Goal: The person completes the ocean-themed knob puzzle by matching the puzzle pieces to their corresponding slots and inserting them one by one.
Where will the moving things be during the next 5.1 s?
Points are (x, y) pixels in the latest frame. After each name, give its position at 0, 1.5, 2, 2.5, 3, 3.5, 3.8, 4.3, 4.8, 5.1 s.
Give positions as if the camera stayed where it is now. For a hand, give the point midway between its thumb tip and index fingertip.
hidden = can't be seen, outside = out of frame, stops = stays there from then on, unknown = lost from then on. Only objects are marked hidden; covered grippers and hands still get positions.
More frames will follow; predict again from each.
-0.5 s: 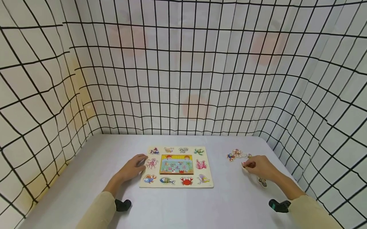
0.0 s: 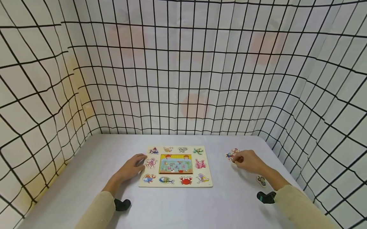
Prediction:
pale yellow sea creature puzzle piece: (235, 163) (205, 153) (194, 150) (186, 148) (178, 146) (169, 148) stops
right hand: (236, 162) (206, 153) (197, 150) (187, 148) (180, 146) (172, 147) (170, 147) (169, 148) (170, 147) (172, 145)

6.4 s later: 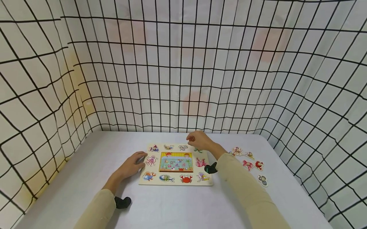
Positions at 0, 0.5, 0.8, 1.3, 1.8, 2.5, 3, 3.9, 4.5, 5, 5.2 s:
blue and orange lobster puzzle piece: (231, 155) (231, 155) (231, 155) (231, 155) (231, 155) (231, 155) (230, 155) (224, 149) (214, 146) (205, 147) (200, 148)
right hand: (190, 141) (196, 142) (203, 142) (213, 143) (225, 145) (231, 152) (231, 153) (224, 147) (216, 146) (206, 147) (202, 148)

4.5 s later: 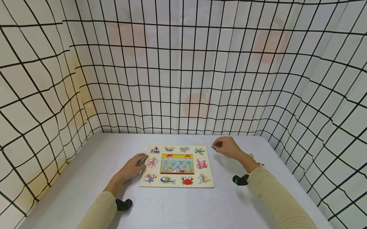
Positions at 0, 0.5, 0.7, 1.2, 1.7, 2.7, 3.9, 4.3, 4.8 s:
blue and orange lobster puzzle piece: (214, 148) (205, 149) (201, 150) (187, 155) (177, 162) (158, 172) (149, 178) stops
right hand: (216, 148) (206, 148) (203, 150) (189, 155) (178, 161) (160, 172) (150, 179) (151, 179) (158, 173)

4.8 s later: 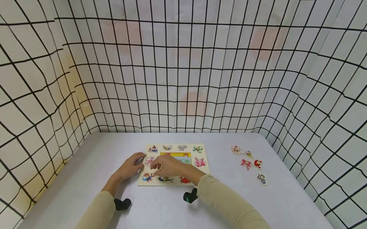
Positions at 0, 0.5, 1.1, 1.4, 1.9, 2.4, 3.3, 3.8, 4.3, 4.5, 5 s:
pink fish puzzle piece: (246, 164) (246, 164) (246, 164) (246, 164) (246, 164) (246, 164) (246, 164) (246, 164) (246, 164) (244, 163) (237, 159)
right hand: (156, 172) (169, 167) (181, 163) (188, 161) (201, 159) (215, 156) (241, 159) (247, 163) (246, 163) (245, 161) (239, 160)

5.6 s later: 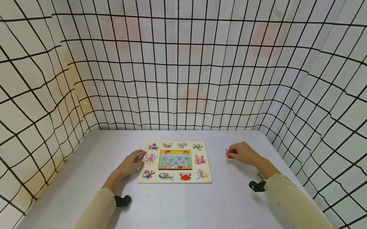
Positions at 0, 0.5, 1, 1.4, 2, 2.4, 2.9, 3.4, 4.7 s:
pink fish puzzle piece: (229, 155) (223, 155) (214, 156) (206, 157) (199, 159) stops
right hand: (230, 155) (223, 155) (214, 156) (206, 158) (200, 160) (199, 161) (199, 160) (205, 157) (221, 158)

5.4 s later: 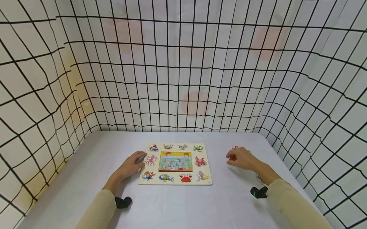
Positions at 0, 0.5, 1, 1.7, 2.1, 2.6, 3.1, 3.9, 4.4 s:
gray shell puzzle piece: (260, 179) (260, 179) (260, 179) (260, 179) (262, 179) (256, 172) (244, 161) (231, 155) (221, 152)
right hand: (229, 160) (236, 163) (244, 167) (258, 175) (260, 178) (257, 172) (245, 161) (232, 154) (223, 151)

